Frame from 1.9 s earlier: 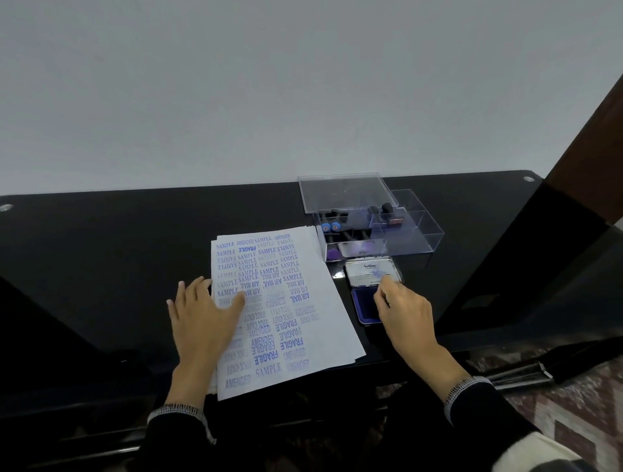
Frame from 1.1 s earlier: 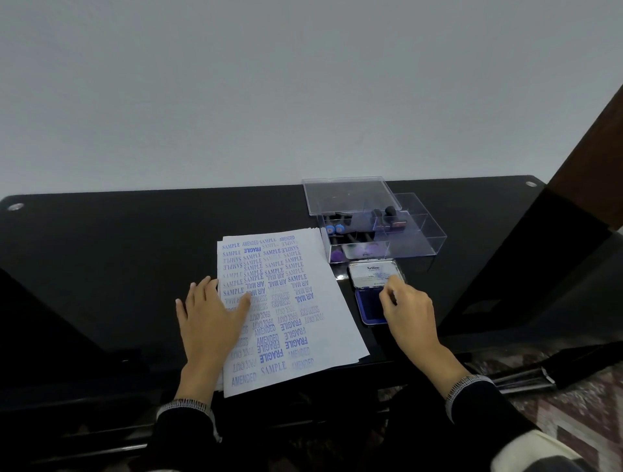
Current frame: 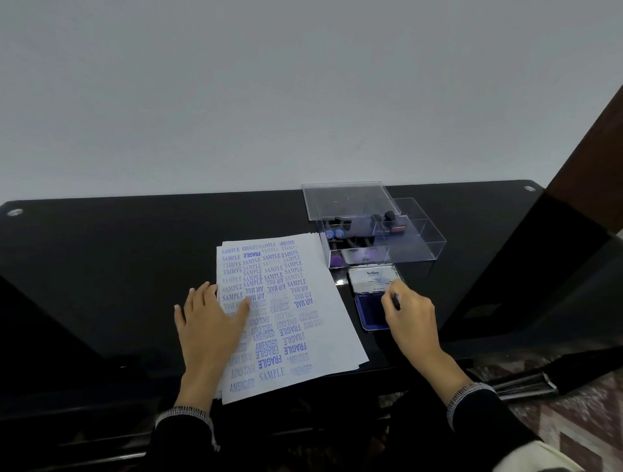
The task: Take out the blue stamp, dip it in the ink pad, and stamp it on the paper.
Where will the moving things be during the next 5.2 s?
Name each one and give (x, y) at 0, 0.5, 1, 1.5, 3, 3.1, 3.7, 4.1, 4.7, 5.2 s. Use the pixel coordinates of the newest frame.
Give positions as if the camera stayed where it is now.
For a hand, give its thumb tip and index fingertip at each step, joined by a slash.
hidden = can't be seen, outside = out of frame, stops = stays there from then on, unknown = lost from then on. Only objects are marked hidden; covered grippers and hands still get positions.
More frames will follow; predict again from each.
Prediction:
black stamp with light blue cap: (396, 303) (377, 303) (317, 318) (311, 322) (309, 325) (309, 325) (310, 325) (310, 325) (307, 327) (327, 304)
right hand: (389, 295)/(394, 306) (363, 295)/(371, 310) (314, 316)/(319, 316) (310, 318)/(315, 318) (308, 321)/(310, 319) (307, 321)/(309, 317) (308, 321)/(312, 318) (308, 321)/(312, 318) (308, 321)/(309, 316) (320, 300)/(329, 301)

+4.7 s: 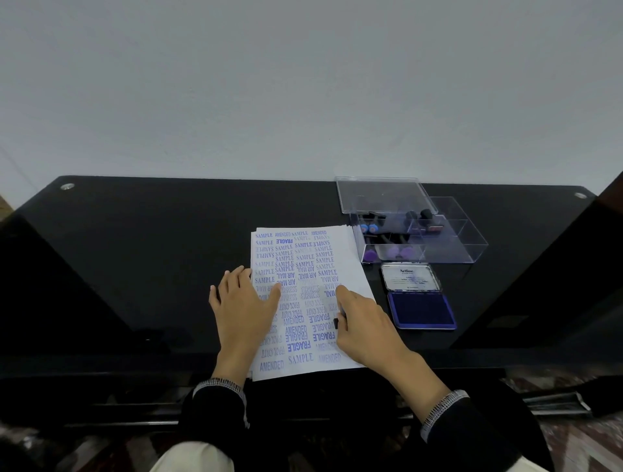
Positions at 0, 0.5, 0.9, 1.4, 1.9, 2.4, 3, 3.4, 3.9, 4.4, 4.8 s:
black stamp with light blue cap: (340, 319) (362, 298) (400, 289) (412, 290) (417, 300) (407, 301) hidden hidden hidden hidden (403, 299)
right hand: (341, 314)/(343, 308) (354, 293)/(364, 296) (388, 280)/(395, 288) (402, 283)/(408, 283) (416, 303)/(408, 300) (412, 304)/(404, 299) (405, 306)/(399, 297) (405, 306)/(396, 295) (405, 301)/(402, 299) (406, 306)/(399, 298) (411, 306)/(401, 299)

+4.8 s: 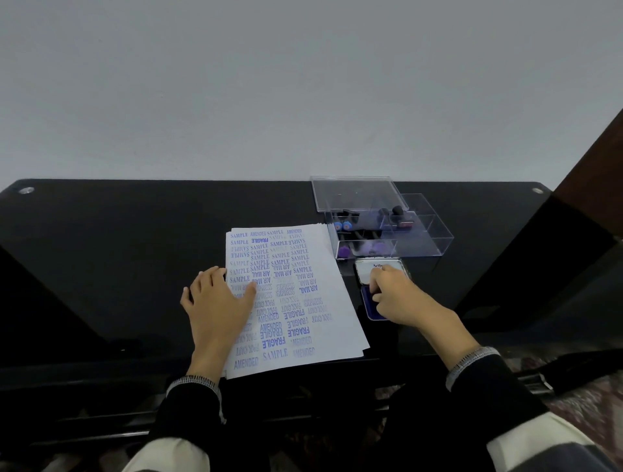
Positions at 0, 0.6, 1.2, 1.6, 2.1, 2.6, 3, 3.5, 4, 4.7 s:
black stamp with light blue cap: (376, 292) (324, 309) (321, 317) stops
right hand: (383, 298)/(374, 292) (313, 303)/(328, 301) (310, 311)/(323, 309) (309, 312)/(322, 312) stops

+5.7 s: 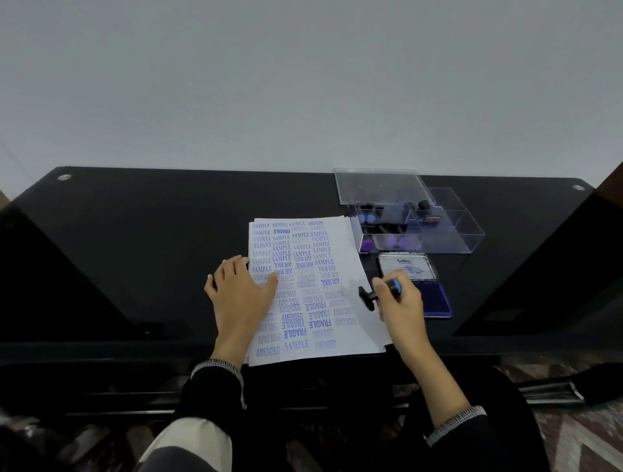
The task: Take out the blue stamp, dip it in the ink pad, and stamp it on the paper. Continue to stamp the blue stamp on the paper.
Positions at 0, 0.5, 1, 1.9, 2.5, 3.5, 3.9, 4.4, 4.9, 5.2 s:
black stamp with light blue cap: (378, 294) (409, 290) (353, 277) (394, 191) (385, 204) (393, 215) stops
black stamp with blue and orange cap: (409, 211) (409, 211) (409, 211) (409, 211) (409, 211) (409, 211) (409, 211) (420, 198) (432, 183) (429, 182)
left hand: (273, 271)/(246, 258) (274, 271)/(247, 258) (274, 271)/(246, 258) (274, 271)/(248, 259) (275, 270)/(248, 257) (273, 267)/(267, 268) (400, 209)/(402, 211) (424, 203)/(404, 190) (435, 183)/(425, 186) (433, 184)/(429, 179)
right hand: (375, 280)/(380, 293) (406, 279)/(405, 290) (354, 275)/(353, 276) (394, 197)/(402, 193) (394, 204)/(400, 195) (448, 225)/(443, 224) (466, 249)/(459, 229) (460, 259)/(460, 230) (461, 260)/(462, 232) (470, 261)/(482, 249)

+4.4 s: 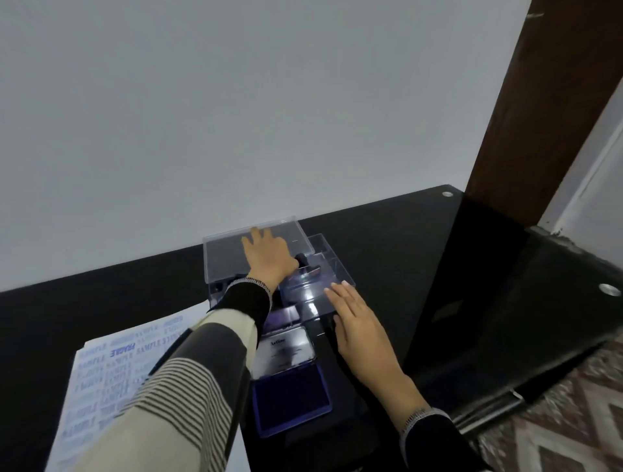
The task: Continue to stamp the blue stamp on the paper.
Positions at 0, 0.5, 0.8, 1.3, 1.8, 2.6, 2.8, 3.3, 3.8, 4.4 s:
black stamp with blue and orange cap: (287, 256) (291, 240) (262, 256) (264, 371) (275, 359) (283, 381) stops
left hand: (296, 260)/(274, 248) (295, 239)/(288, 243) (268, 256)/(266, 249) (284, 376)/(273, 354) (272, 365)/(267, 352) (249, 416)/(244, 370) (125, 386)/(133, 378) (93, 419)/(58, 400) stops
right hand: (340, 319)/(329, 287) (339, 321)/(330, 290) (346, 322)/(358, 302) (264, 355)/(269, 351) (290, 332)/(283, 355) (275, 368)/(285, 367) (284, 368)/(286, 374) stops

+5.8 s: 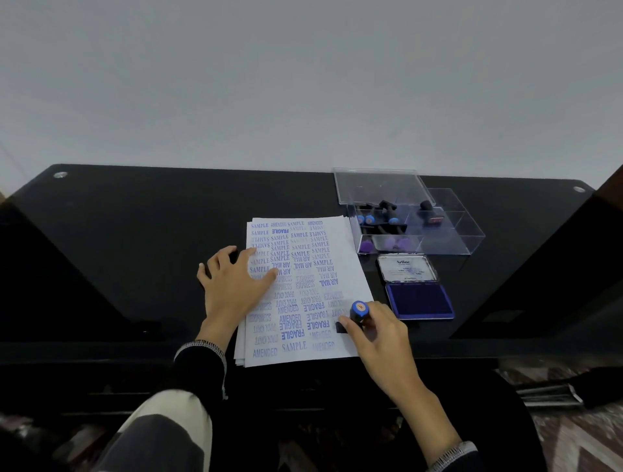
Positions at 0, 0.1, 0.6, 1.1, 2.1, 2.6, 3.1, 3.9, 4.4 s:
black stamp with blue and orange cap: (355, 317) (355, 318) (349, 321) (350, 321) (433, 283) (416, 281) (414, 277) stops
right hand: (341, 318)/(354, 323) (340, 319)/(352, 324) (337, 324)/(347, 322) (336, 324)/(347, 322) (417, 280)/(434, 269) (409, 279)/(413, 268) (409, 281)/(409, 268) stops

